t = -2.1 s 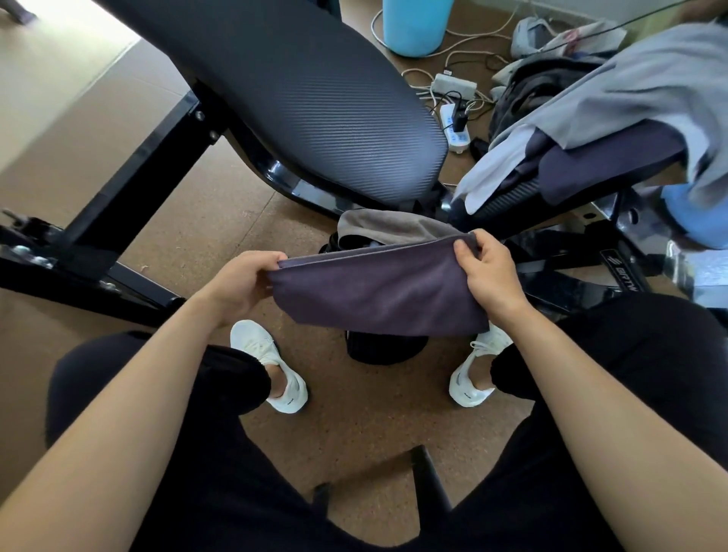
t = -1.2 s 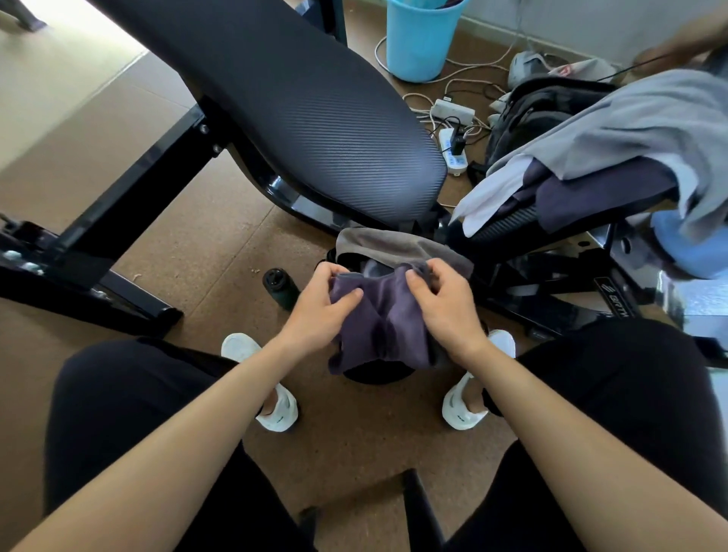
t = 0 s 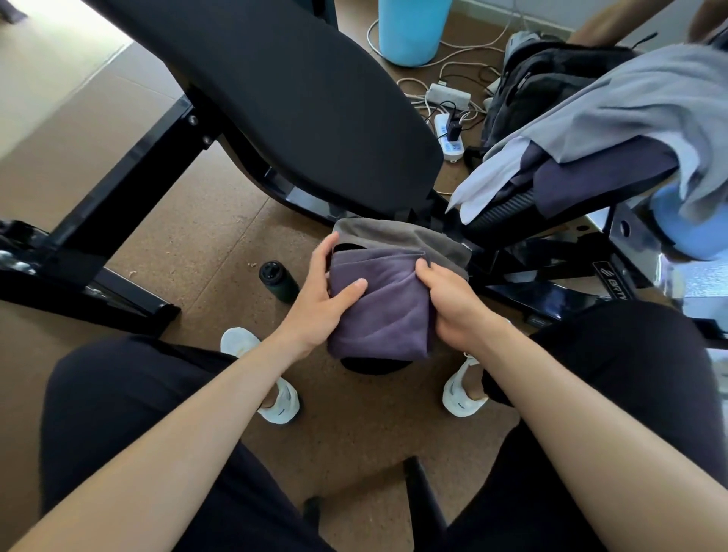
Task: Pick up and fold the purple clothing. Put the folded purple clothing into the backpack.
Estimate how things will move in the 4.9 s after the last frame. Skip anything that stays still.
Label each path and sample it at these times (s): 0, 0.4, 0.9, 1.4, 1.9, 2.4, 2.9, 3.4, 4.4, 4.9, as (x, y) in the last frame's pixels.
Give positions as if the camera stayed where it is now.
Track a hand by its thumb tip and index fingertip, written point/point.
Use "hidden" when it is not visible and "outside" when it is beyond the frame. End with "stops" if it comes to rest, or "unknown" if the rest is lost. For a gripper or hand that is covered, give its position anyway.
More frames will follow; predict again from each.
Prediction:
purple cloth: (381, 307) (371, 309) (378, 299) (369, 286) (372, 323) (371, 320) (371, 308) (375, 284) (375, 327) (365, 324)
left hand: (367, 280)/(346, 236) (349, 271)/(344, 274) (314, 241)/(310, 255) (355, 272)/(356, 275) (382, 327)/(367, 316) (376, 328)/(365, 306) (349, 272)/(347, 262) (357, 280)/(354, 260) (365, 340)/(367, 300) (360, 341)/(354, 312)
right hand: (414, 258)/(396, 262) (379, 328)/(384, 271) (391, 317)/(382, 268) (391, 301)/(392, 264) (382, 292)/(387, 283) (395, 275)/(399, 251) (391, 290)/(381, 279) (398, 291)/(394, 265) (397, 324)/(401, 306) (412, 283)/(411, 274)

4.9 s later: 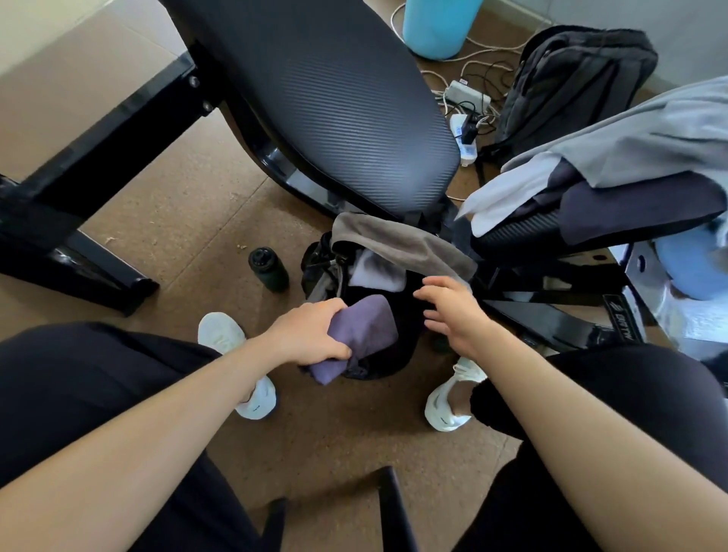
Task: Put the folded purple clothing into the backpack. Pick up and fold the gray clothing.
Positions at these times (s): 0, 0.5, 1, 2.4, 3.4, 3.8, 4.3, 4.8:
purple cloth: (359, 332) (381, 296) (397, 272) hidden (448, 284) (448, 284) hidden hidden
gray cloth: (648, 139) (648, 139) (648, 139) (648, 139) outside (498, 215) (430, 241) (398, 251)
black and gray backpack: (381, 290) (406, 271) (425, 250) (415, 284) (392, 306) stops
dark purple cloth: (626, 207) (626, 207) (626, 207) (626, 207) (626, 207) (626, 207) (626, 207) (480, 257)
left hand: (353, 352)/(350, 318) (373, 309)/(367, 278) (372, 275)/(385, 255) (434, 249)/(441, 248) (562, 140)/(582, 147) (419, 184)/(433, 189) (387, 195)/(405, 210) (362, 223)/(376, 222)
right hand: (416, 295)/(415, 284) (433, 237)/(432, 207) (434, 226)/(428, 202) (470, 241)/(462, 233) (677, 188)/(691, 214) (671, 195)/(666, 220) (589, 207)/(604, 230) (465, 287)/(473, 281)

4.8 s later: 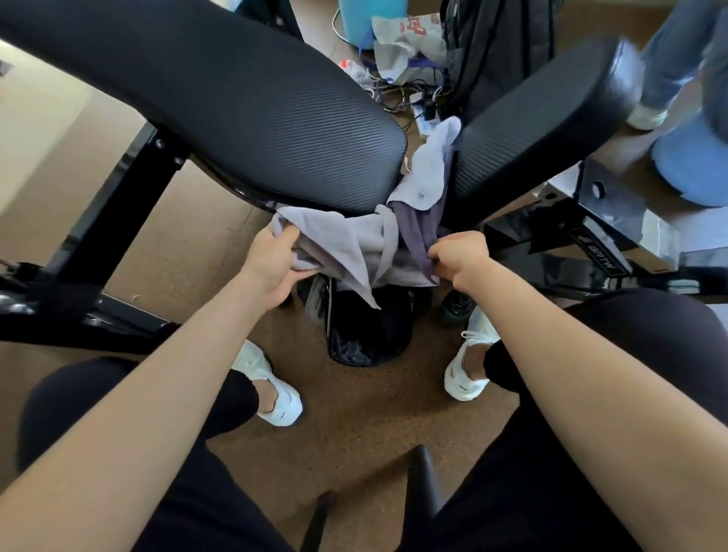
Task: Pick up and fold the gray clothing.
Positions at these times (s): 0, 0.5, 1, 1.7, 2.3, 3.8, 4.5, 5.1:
gray cloth: (341, 242) (301, 254) (333, 355) (354, 345) (352, 361) (359, 317) (366, 335) (360, 354)
dark purple cloth: (423, 228) (420, 231) (399, 236) stops
left hand: (302, 227)/(315, 223) (259, 196)/(258, 213) (285, 315)/(290, 341) (323, 360)/(326, 347) (238, 339)/(259, 330) (299, 313)/(311, 337) (313, 305)/(321, 322) (319, 308)/(337, 308)
right hand: (425, 258)/(430, 251) (433, 268)/(431, 264) (333, 359)/(298, 325) (352, 354)/(367, 344) (381, 354)/(400, 350) (349, 324)/(343, 319) (328, 314)/(315, 310) (340, 319)/(327, 320)

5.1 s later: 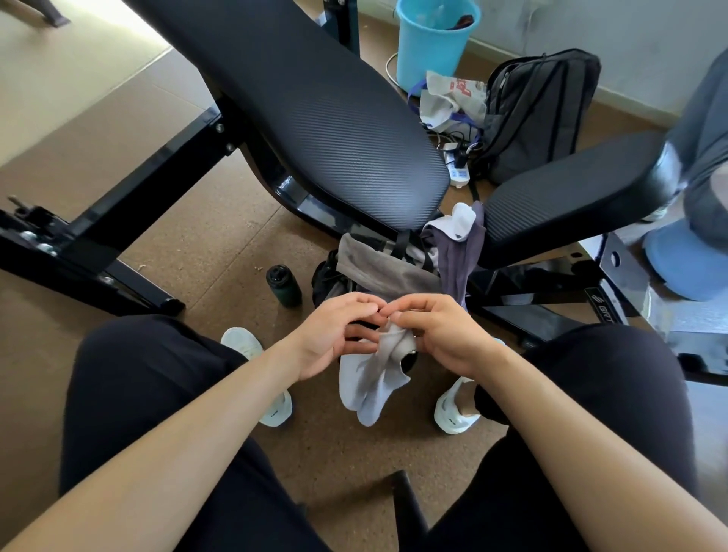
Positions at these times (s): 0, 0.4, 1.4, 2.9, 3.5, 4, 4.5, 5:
gray cloth: (375, 364) (386, 323) (379, 335) (429, 316) (416, 317) (367, 300) (362, 328) (379, 323)
left hand: (378, 305)/(389, 310) (375, 306)/(377, 305) (376, 310)/(388, 305) (372, 352)/(350, 365) (342, 325)/(340, 317) (271, 264)/(274, 266) (276, 269)/(264, 296) (353, 301)/(345, 312)
right hand: (393, 320)/(380, 318) (399, 324)/(389, 287) (383, 316)/(377, 290) (488, 252)/(481, 254) (520, 257)/(507, 258) (458, 291)/(452, 291) (459, 281)/(460, 290) (405, 311)/(409, 313)

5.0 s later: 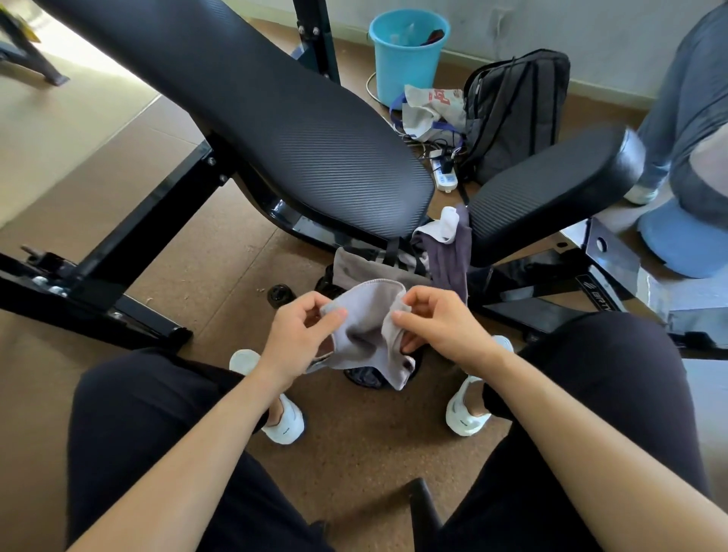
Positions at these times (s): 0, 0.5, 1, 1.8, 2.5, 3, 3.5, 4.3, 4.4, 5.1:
gray cloth: (370, 328) (371, 338) (374, 348) (396, 306) (395, 300) (397, 321) (377, 332) (384, 336) (385, 328) (373, 312)
left hand: (343, 309)/(337, 320) (366, 323)/(372, 321) (370, 351)/(377, 328) (332, 366)/(347, 351) (303, 308)/(313, 315) (322, 304)/(328, 308) (313, 297)/(317, 317) (363, 306)/(380, 302) (348, 298)/(351, 283) (369, 326)/(350, 299)
right hand: (394, 314)/(398, 315) (381, 338)/(380, 324) (385, 312)/(388, 311) (437, 266)/(436, 265) (480, 236)/(484, 259) (472, 255)/(484, 280) (438, 281)/(450, 298) (384, 313)/(383, 297) (390, 304)/(384, 291) (389, 318)/(376, 284)

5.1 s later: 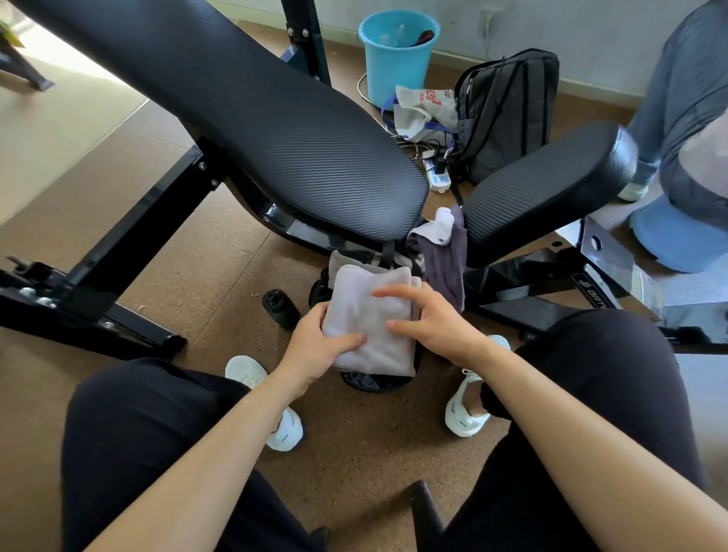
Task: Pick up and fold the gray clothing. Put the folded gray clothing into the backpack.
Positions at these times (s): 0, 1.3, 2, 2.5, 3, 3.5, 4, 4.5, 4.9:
gray cloth: (371, 319) (374, 319) (332, 313) (383, 254) (388, 259) stops
black and gray backpack: (370, 307) (370, 307) (370, 307) (373, 254) (371, 233) (373, 266) (375, 276) (388, 244) (391, 264)
left hand: (366, 332)/(347, 304) (382, 327)/(366, 305) (333, 344)/(348, 320) (383, 311)/(394, 295) (385, 310)/(394, 299) (376, 335)/(372, 318) (359, 362)/(336, 370) (350, 293)/(363, 288) (361, 332)/(354, 339)
right hand: (386, 323)/(372, 289) (384, 314)/(377, 292) (406, 316)/(398, 287) (409, 254)/(401, 251) (405, 252)/(397, 251) (405, 256)/(398, 251) (407, 255)/(398, 252) (412, 252)/(398, 245) (415, 259)/(403, 264)

